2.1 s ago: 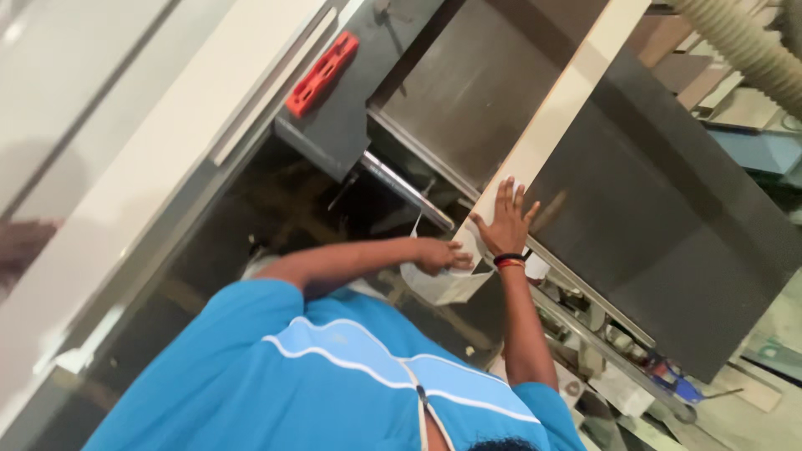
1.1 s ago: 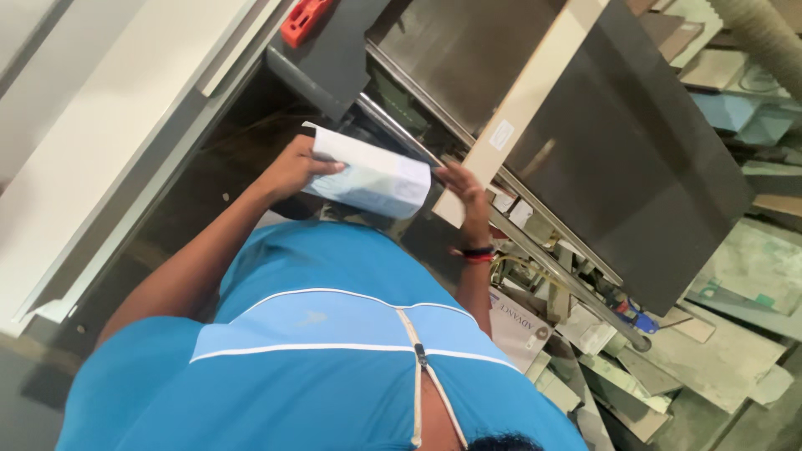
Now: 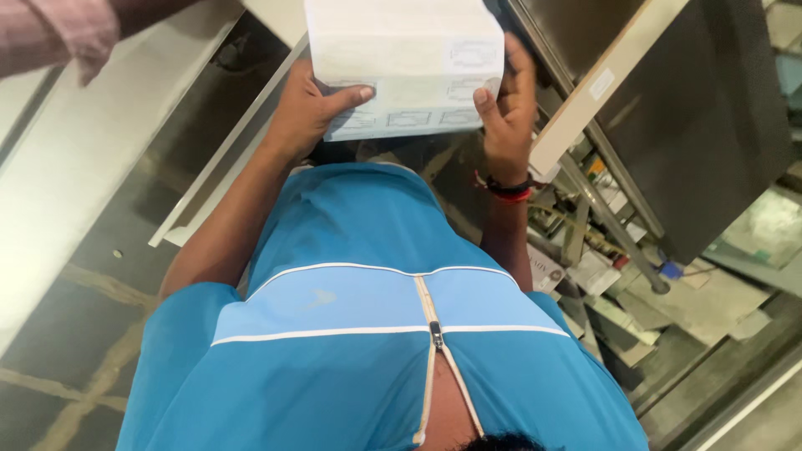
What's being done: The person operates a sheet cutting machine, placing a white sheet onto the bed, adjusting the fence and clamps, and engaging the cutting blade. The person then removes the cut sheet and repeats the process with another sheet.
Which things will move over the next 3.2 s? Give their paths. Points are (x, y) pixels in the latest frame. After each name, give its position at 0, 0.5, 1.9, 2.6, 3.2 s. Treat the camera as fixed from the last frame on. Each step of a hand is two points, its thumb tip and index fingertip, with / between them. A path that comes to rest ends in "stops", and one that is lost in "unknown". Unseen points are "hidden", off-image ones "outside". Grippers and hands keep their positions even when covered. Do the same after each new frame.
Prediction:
white sheet of printed labels: (403, 65) (398, 75) (376, 113) (374, 93) (405, 95)
small white sticker label: (474, 55) (478, 89) hidden (585, 122) (551, 147)
left hand: (369, 95)/(370, 78) (353, 125)/(358, 78) (336, 171)/(351, 156) (336, 159)/(347, 143) (360, 154)/(377, 141)
right hand: (478, 90)/(501, 43) (445, 126)/(484, 67) (457, 135)/(454, 125) (607, 140)/(599, 121) (575, 162)/(566, 148)

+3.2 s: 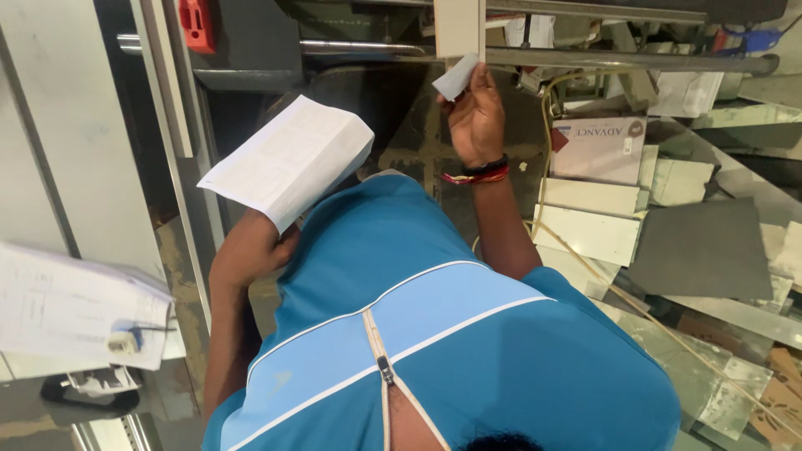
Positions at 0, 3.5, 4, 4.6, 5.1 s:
white sheet of printed labels: (288, 160) (468, 93) (471, 91) (472, 95) (468, 98)
small white sticker label: (456, 76) hidden outside outside outside
left hand: (291, 235)/(299, 212) (447, 99)/(475, 58) (443, 98)/(475, 58) (437, 99)/(474, 60) (444, 95)/(483, 55)

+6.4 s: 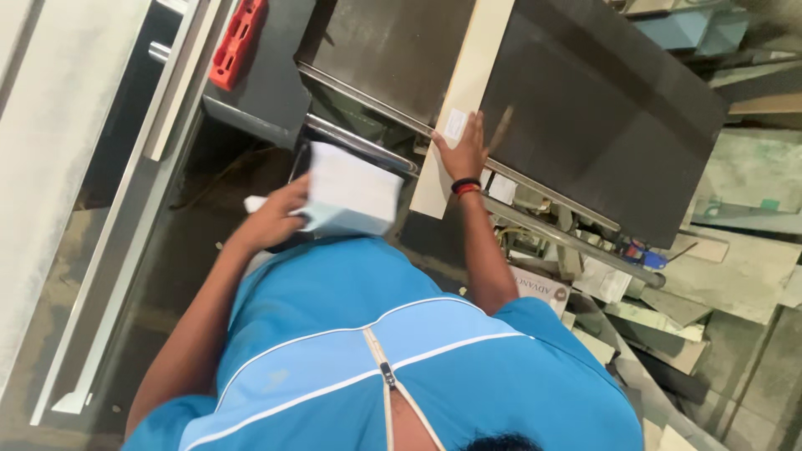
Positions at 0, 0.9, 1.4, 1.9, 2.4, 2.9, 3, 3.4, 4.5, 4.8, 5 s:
white sheet of printed labels: (348, 192) (228, 232) (71, 242) outside (9, 243) outside outside (16, 243) (27, 225) (38, 217) (30, 231)
long beige wooden strip: (466, 94) outside outside outside outside outside outside outside hidden hidden hidden
small white sticker label: (455, 124) (468, 70) outside outside outside outside outside outside hidden hidden hidden
left hand: (300, 226)/(314, 214) (201, 277)/(208, 263) (59, 295)/(47, 271) outside outside outside (25, 287)/outside (58, 284)/(30, 248) (64, 251)/(42, 223) stops
right hand: (426, 127)/(476, 101) (420, 106)/(498, 99) (147, 217)/(140, 201) (43, 240)/(27, 218) (111, 224)/(100, 204) (206, 89)/(205, 73) (220, 78)/(222, 64) (228, 57)/(242, 61) (187, 2)/(211, 38) (205, 6)/(226, 41) (206, 8)/(227, 41)

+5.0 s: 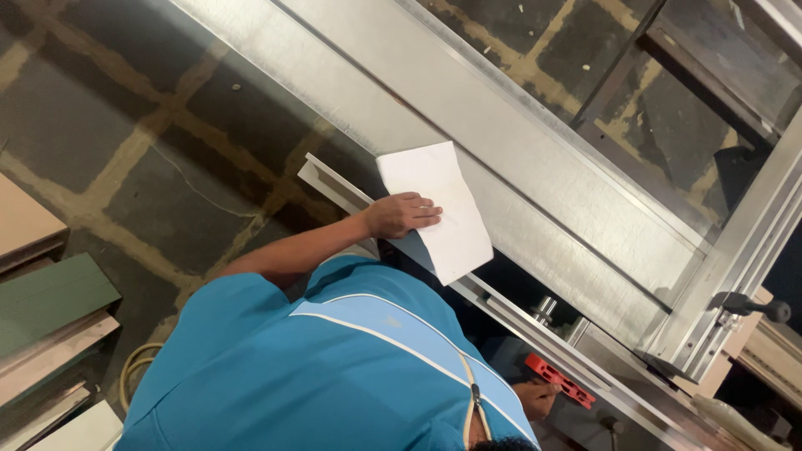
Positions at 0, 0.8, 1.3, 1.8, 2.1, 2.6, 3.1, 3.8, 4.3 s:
white sheet of printed labels: (439, 209) (488, 191) (508, 275) (492, 350) (481, 193) (413, 184) (410, 190) (396, 211) (387, 233)
long aluminium saw fence: (486, 298) (486, 298) (486, 298) (486, 298) (486, 298) (478, 307) (471, 306) (459, 321) (458, 319)
left hand: (418, 219)/(439, 216) (453, 162)/(463, 143) (477, 318)/(480, 312) (457, 337)/(488, 348) (437, 188)/(452, 176) (377, 203)/(400, 207) (370, 236)/(388, 232) (354, 244)/(364, 243) (350, 247)/(353, 242)
right hand: (567, 366)/(541, 366) (560, 393)/(531, 384) (457, 382)/(433, 389) (443, 418)/(427, 426) (478, 335)/(494, 331) (432, 263)/(436, 264) (431, 266)/(431, 270) (418, 278)/(419, 282) (413, 277)/(420, 277)

